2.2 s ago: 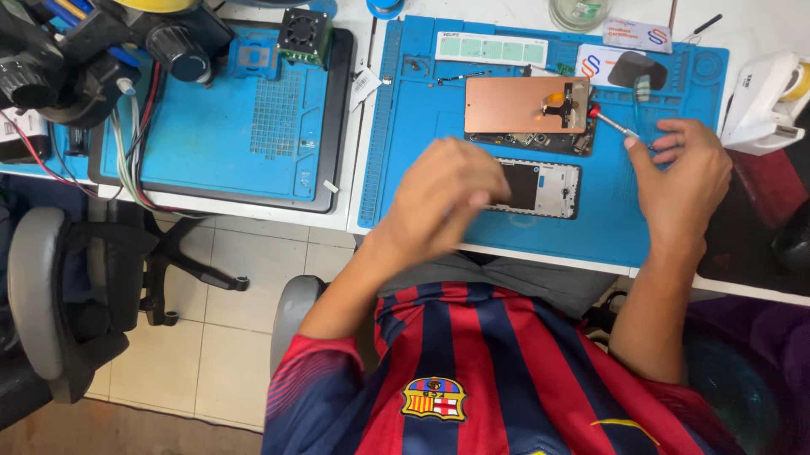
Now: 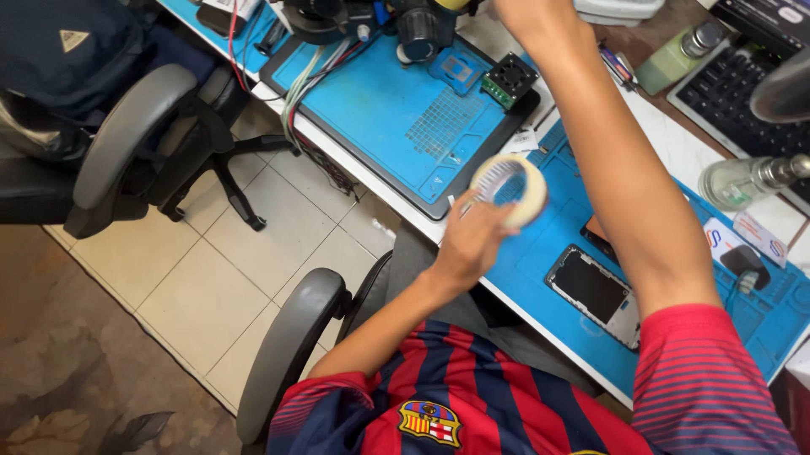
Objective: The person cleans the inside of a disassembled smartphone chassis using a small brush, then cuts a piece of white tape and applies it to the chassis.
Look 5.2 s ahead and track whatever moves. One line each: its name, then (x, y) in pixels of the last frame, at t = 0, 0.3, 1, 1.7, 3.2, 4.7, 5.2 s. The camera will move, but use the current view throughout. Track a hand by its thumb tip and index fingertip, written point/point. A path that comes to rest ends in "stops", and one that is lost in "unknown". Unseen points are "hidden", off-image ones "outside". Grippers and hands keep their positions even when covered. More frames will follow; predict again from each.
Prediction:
beige masking tape roll: (509, 191) (540, 204) (560, 188) stops
white tape roll: hidden hidden (760, 255) (706, 275) (656, 271) (661, 295) (658, 291)
left hand: (505, 222)/(510, 208) (533, 245)/(547, 208) (710, 224)/(748, 196) (688, 279)/(731, 267) (706, 251)/(706, 244) (711, 136)/(715, 138) unknown

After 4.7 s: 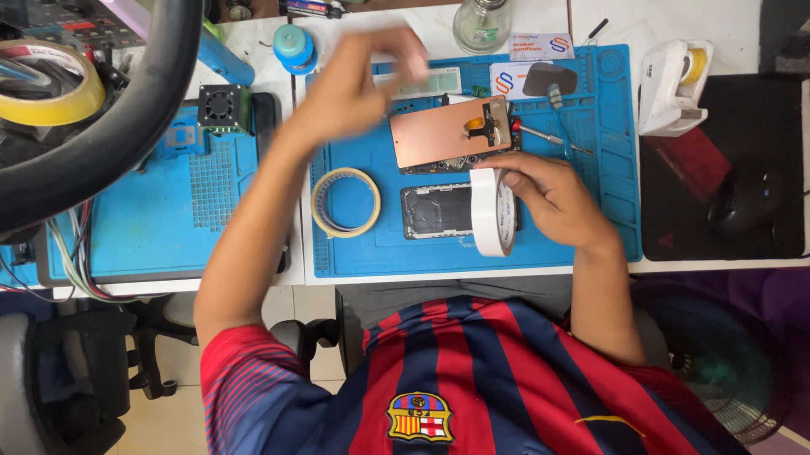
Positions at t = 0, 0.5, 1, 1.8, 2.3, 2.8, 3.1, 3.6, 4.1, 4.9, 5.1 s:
white tape roll: (492, 211) (485, 212) (483, 212) (479, 201) (490, 190) (486, 145) (478, 139) (471, 136) (459, 131) (452, 129) (466, 151)
right hand: (504, 176)/(484, 163) (501, 178)/(479, 166) (497, 174)/(475, 163) (498, 164)/(481, 151) (506, 166)/(492, 147) (495, 200)/(512, 189) (494, 213)/(523, 193) (489, 212)/(512, 194) (493, 199)/(503, 192) (591, 136)/(586, 155) (552, 142)/(559, 146)

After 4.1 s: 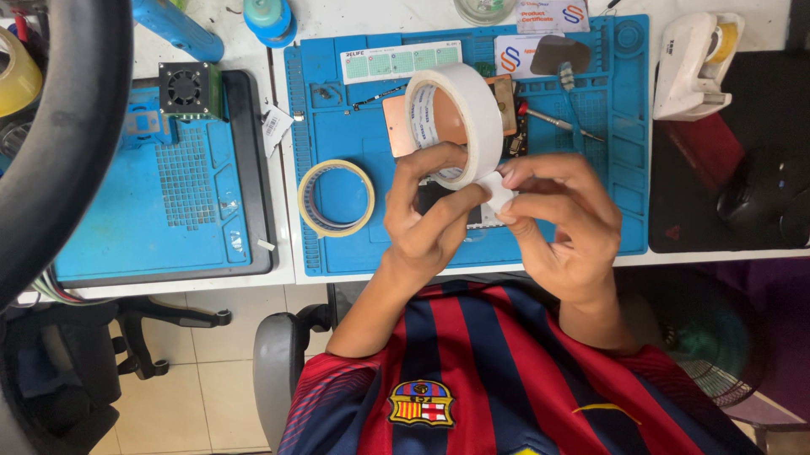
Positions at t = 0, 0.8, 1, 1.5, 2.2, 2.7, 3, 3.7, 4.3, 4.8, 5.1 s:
white tape roll: (454, 125) (446, 121) (462, 145) (475, 176) (470, 219) (483, 227) (467, 206) (409, 165) (411, 163) stops
black-handled scissors: hidden hidden hidden hidden hidden hidden (607, 259) (511, 256) (493, 228) stops
left hand: (482, 193)/(482, 184) (454, 168)/(440, 160) (467, 171)/(456, 159) (472, 185)/(464, 162) (467, 213)/(469, 187) (487, 221)/(504, 205) (476, 225)/(494, 181) (421, 184)/(438, 142) (423, 184)/(446, 137) (428, 187)/(449, 143) (430, 186)/(451, 142)
right hand: (494, 204)/(506, 199) (604, 126)/(597, 147) (558, 128)/(565, 132) (578, 179)/(617, 155) unknown

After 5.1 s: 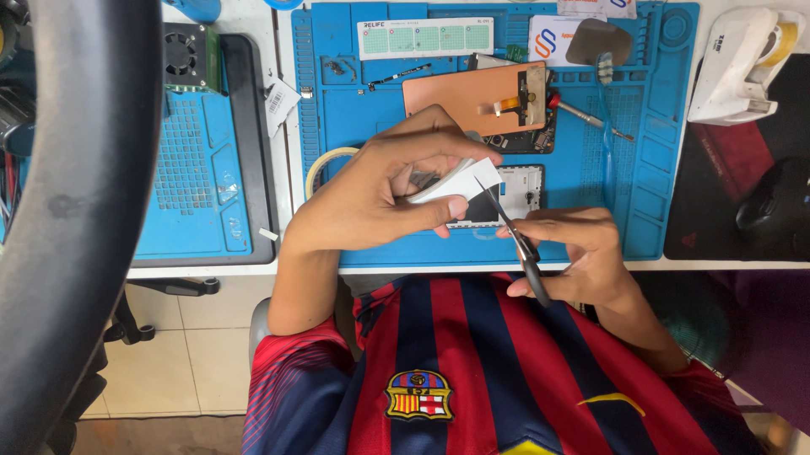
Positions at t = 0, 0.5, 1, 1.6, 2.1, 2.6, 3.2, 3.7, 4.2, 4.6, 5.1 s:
white tape roll: (452, 182) (452, 181) (452, 180) (452, 178) (451, 178) (451, 179) (449, 179) (448, 179) (453, 184) (466, 170) (487, 177)
black-handled scissors: (518, 238) (518, 234) (518, 232) (517, 232) (516, 232) (516, 232) (516, 232) (514, 230) (524, 232) (540, 251) (559, 260)
small piece of white tape: hidden hidden hidden hidden hidden hidden hidden hidden (501, 168) (502, 189) (530, 206)
right hand: (509, 291)/(509, 226) (507, 285)/(508, 228) (507, 281)/(508, 228) (506, 279)/(509, 227) (507, 278)/(508, 228) (507, 279)/(509, 227) (507, 280)/(508, 228) (506, 278)/(508, 228) (518, 287)/(518, 220) (537, 298)/(545, 236) (562, 298)/(575, 246)

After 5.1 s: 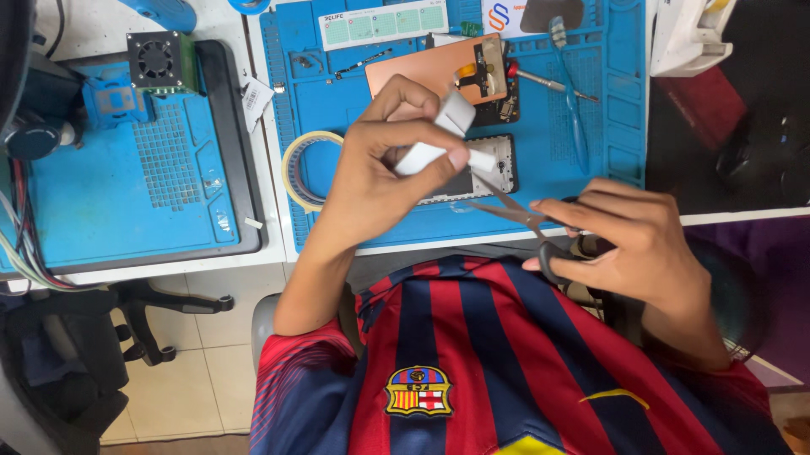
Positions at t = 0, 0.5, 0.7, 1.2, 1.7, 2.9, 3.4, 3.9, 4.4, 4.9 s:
white tape roll: (435, 135) (428, 126) (472, 133) (513, 135) (453, 138) hidden hidden hidden hidden hidden
black-handled scissors: (529, 220) outside outside hidden hidden hidden hidden hidden hidden hidden
small piece of white tape: (481, 159) (465, 135) (496, 146) (521, 146) (448, 132) (419, 136) (440, 139) (451, 156) (489, 151) (547, 130)
black and silver phone chassis: (462, 177) (462, 177) (462, 177) (462, 177) (462, 177) (462, 177) (462, 177) (446, 155) (449, 161) (468, 163)
left hand: (464, 167)/(463, 152) (450, 139)/(452, 134) (478, 150)/(480, 145) (499, 149)/(508, 141) (428, 134)/(435, 124) outside (39, 109)/outside (405, 184)/(382, 101) (403, 192)/(383, 99) (430, 209)/(395, 108)
right hand: (538, 258)/(541, 203) outside outside outside (645, 150)/(677, 111) (430, 139)/(433, 134) (451, 139)/(455, 139) (458, 153)/(464, 150) (488, 146)/(490, 143) (555, 130)/(549, 131)

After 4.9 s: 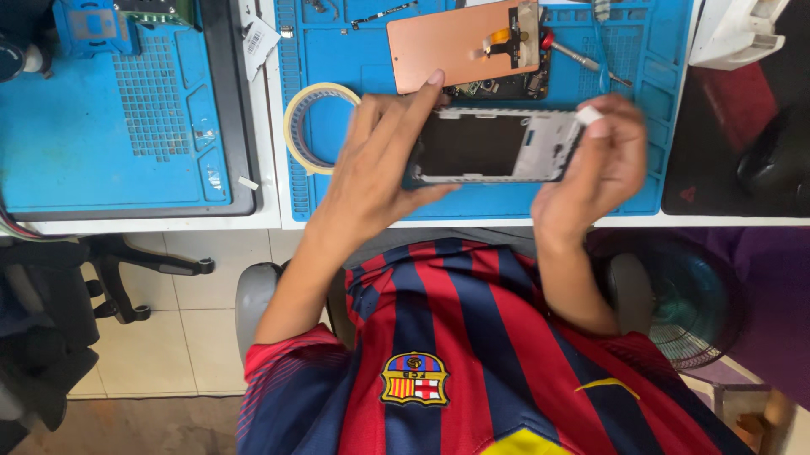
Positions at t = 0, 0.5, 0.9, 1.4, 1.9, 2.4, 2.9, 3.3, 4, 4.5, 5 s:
small piece of white tape: (589, 116) (630, 96) (500, 103) (494, 98) (492, 97) (491, 97) (492, 96) (491, 95) (488, 95) (490, 97) (483, 95)
black and silver phone chassis: (494, 145) (509, 134) (488, 85) (499, 88) (498, 87) (498, 88) (498, 88) (497, 87) (495, 87) (493, 88) (488, 85)
left hand: (449, 192)/(430, 77) (474, 199)/(423, 62) (454, 125)/(440, 33) (496, 121)/(453, 34) (494, 115)/(451, 35) (495, 114)/(453, 35) (493, 111)/(452, 35) (491, 109)/(452, 36) (485, 102)/(451, 36) (483, 99)/(450, 39) (480, 98)/(444, 39)
right hand: (598, 117)/(590, 117) (642, 98)/(634, 90) (522, 102)/(528, 101) (504, 106)/(514, 106) (502, 102)/(514, 104) (503, 102)/(515, 101) (503, 100)/(516, 100) (502, 99)/(515, 99) (500, 99)/(513, 98) (513, 94)/(513, 90) (547, 88)/(525, 87)

